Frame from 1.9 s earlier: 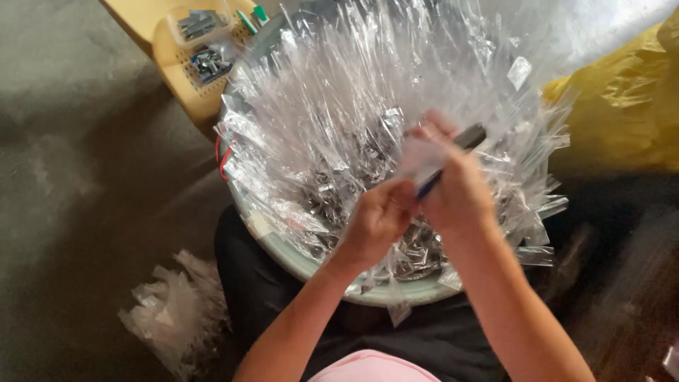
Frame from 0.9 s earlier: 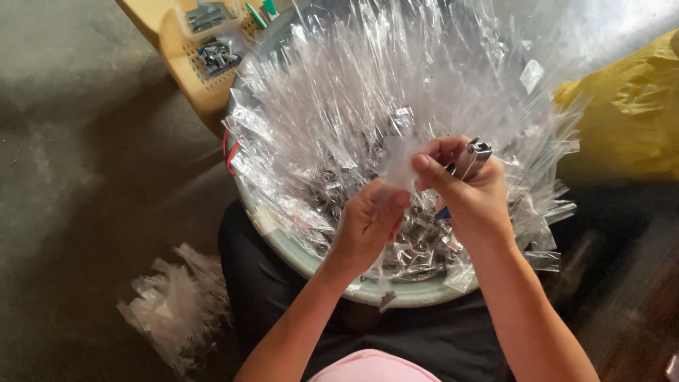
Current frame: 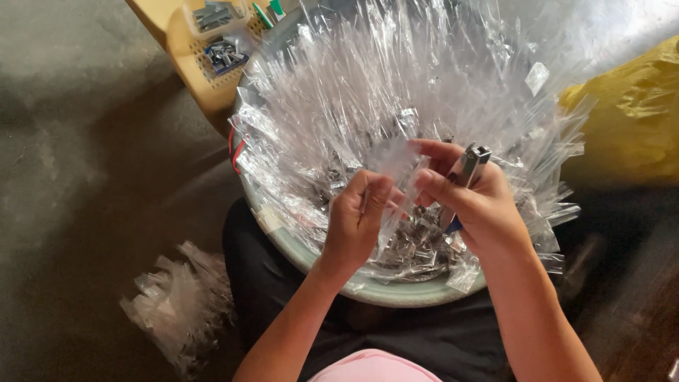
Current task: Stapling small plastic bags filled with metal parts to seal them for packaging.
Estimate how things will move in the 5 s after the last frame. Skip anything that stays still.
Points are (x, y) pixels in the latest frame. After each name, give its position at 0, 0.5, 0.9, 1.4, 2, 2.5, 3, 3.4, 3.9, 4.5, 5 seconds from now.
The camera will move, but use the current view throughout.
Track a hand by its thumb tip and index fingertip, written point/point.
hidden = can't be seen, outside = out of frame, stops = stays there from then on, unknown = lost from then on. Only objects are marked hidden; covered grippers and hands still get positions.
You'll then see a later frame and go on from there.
metal stapler with blue tips: (465, 178) (474, 168) (481, 165) (469, 171) (464, 182) (463, 164) (447, 166) (473, 130) (430, 127) (382, 130) (461, 136)
bundle of small clear plastic bags: (395, 183) (403, 192) (398, 186) (396, 193) (399, 201) (401, 181) (398, 176) (399, 222) (204, 259) hidden hidden
left hand: (386, 181)/(392, 195) (386, 186)/(404, 193) (384, 186)/(407, 184) (393, 194)/(399, 203) (391, 203)/(404, 199) (404, 199)/(415, 211) (392, 184)/(399, 208) (386, 261)/(377, 275) (224, 252)/(220, 268) (273, 117)/(269, 109) (337, 62)/(336, 61)
right hand: (419, 175)/(418, 150) (423, 159)/(424, 152) (427, 157)/(429, 151) (418, 175)/(419, 167) (421, 200)/(400, 163) (415, 169)/(426, 162) (432, 134)/(403, 131) (475, 85)/(463, 136) (395, 130)/(401, 126) (361, 142)/(368, 137) (418, 139)/(422, 134)

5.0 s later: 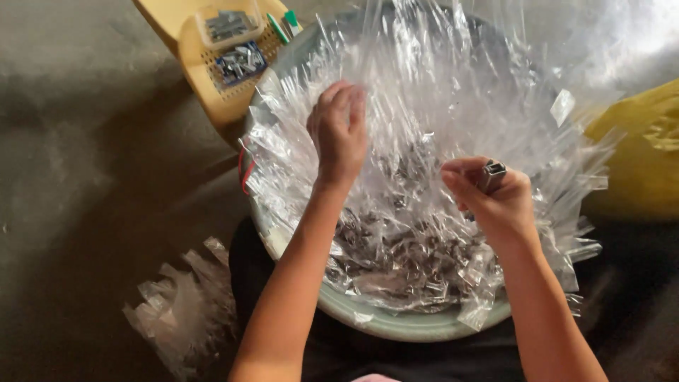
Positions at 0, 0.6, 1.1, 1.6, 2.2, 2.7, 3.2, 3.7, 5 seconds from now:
metal stapler with blue tips: (488, 179) (506, 209) (551, 182) (543, 231) (594, 251) (630, 266) (517, 230) (482, 194) (417, 156)
bundle of small clear plastic bags: hidden (425, 206) (446, 226) (437, 260) (501, 237) (493, 254) (430, 251) (435, 202) hidden
left hand: (360, 94)/(358, 92) (419, 221)/(419, 224) (402, 260)/(418, 249) (380, 226)/(412, 219) (304, 270)/(356, 261) (369, 238)/(370, 241) (404, 258)/(415, 227) (434, 230)/(446, 244) (407, 149)/(402, 120)
right hand: (442, 179)/(446, 173) (461, 203)/(462, 207) (511, 187)/(485, 129) (477, 253)/(450, 189) (585, 220)/(587, 225) (545, 244)/(563, 235) (453, 236)/(453, 229) (461, 158)/(457, 138) (411, 162)/(414, 132)

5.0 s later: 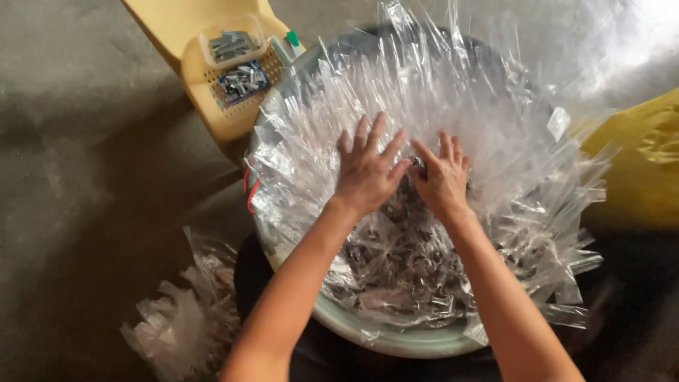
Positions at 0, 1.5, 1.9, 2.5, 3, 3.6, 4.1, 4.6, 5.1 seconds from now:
metal stapler with blue tips: (417, 166) (437, 88) (502, 100) (540, 174) (523, 176) (636, 191) outside (592, 250) (517, 227)
bundle of small clear plastic bags: hidden hidden hidden (451, 182) (447, 199) (492, 226) (539, 223) (479, 257) (440, 240)
left hand: (409, 160)/(404, 132) (425, 147)/(377, 136) (383, 105)/(389, 102) (444, 166)/(430, 151) (444, 196)/(455, 183) (454, 298)/(445, 286) (362, 216)/(358, 220) (357, 217)/(357, 205) (400, 230)/(409, 213)
right hand: (411, 171)/(413, 142) (417, 96)/(433, 90) (470, 101)/(469, 98) (485, 175)/(483, 118) (465, 180)/(457, 170) (553, 188)/(570, 193) (610, 234)/(627, 229) (516, 240)/(532, 231) (466, 240)/(446, 186)

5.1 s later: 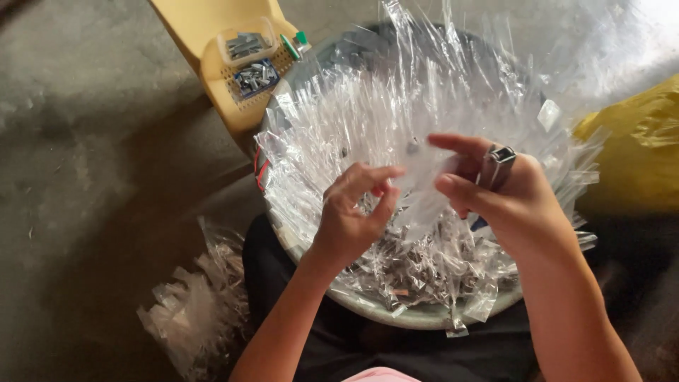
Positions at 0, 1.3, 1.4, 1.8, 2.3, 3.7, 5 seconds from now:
metal stapler with blue tips: (492, 177) (469, 120) (450, 134) (376, 205) (453, 201) (495, 174) (510, 145)
bundle of small clear plastic bags: (426, 193) (380, 207) (249, 179) (227, 271) hidden hidden hidden
bundle of small clear plastic bags: hidden hidden hidden (347, 230) (394, 217) (435, 199) (439, 151)
left hand: (393, 193)/(401, 176) (340, 254)/(341, 260) (250, 229)/(265, 229) (256, 279)/(231, 284) (377, 128)/(323, 111) (421, 216)/(431, 196) (414, 159)/(423, 163)
right hand: (447, 188)/(432, 147) (468, 80)/(459, 129) (434, 100)/(435, 123) (357, 215)/(361, 206) (416, 204)/(420, 182) (455, 188)/(441, 165) (462, 153)/(450, 112)

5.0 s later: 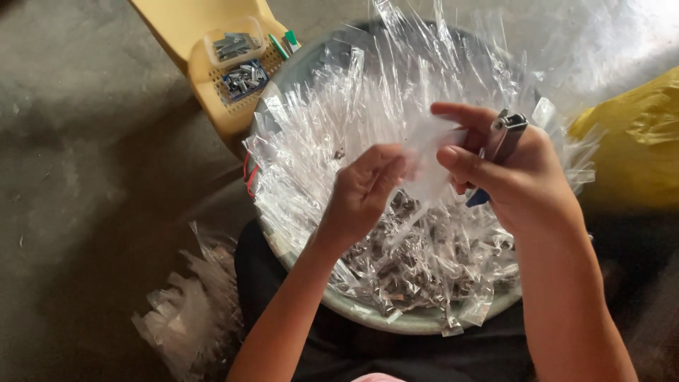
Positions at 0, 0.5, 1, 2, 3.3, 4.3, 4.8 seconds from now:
metal stapler with blue tips: (499, 151) (501, 145) (441, 139) (440, 184) (487, 151) (522, 147) (493, 140)
bundle of small clear plastic bags: (426, 157) (423, 163) (408, 181) (204, 243) hidden hidden hidden
bundle of small clear plastic bags: hidden hidden hidden hidden (409, 194) (430, 183) (416, 168)
left hand: (401, 165)/(411, 168) (418, 189)/(427, 211) (408, 195)/(412, 218) (212, 235)/(187, 232) (383, 155)/(388, 149) (395, 205)/(413, 215) (425, 189)/(427, 194)
right hand: (449, 160)/(437, 116) (448, 150)/(447, 130) (447, 92)/(425, 129) (425, 189)/(427, 185) (444, 140)/(447, 131) (465, 163)/(453, 124) (438, 145)/(451, 137)

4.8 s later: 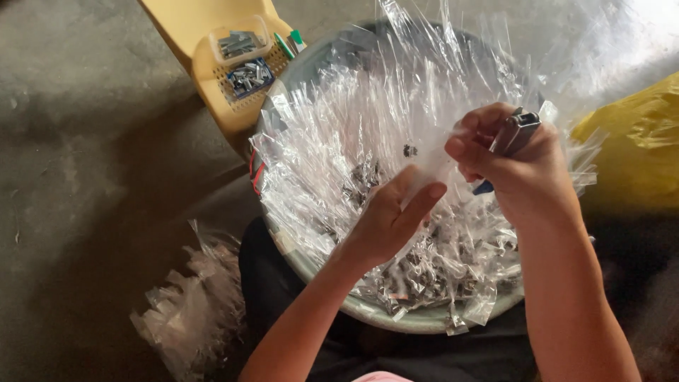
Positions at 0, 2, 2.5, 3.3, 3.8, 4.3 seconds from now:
metal stapler with blue tips: (509, 143) hidden hidden (426, 195) (373, 158) (471, 169)
bundle of small clear plastic bags: (430, 170) (244, 244) (245, 236) hidden hidden hidden
left hand: (439, 190)/(439, 195) (269, 258)/(239, 261) (286, 264)/(269, 243) (231, 228)/(221, 213) (317, 158)/(301, 152) (327, 135)/(335, 126)

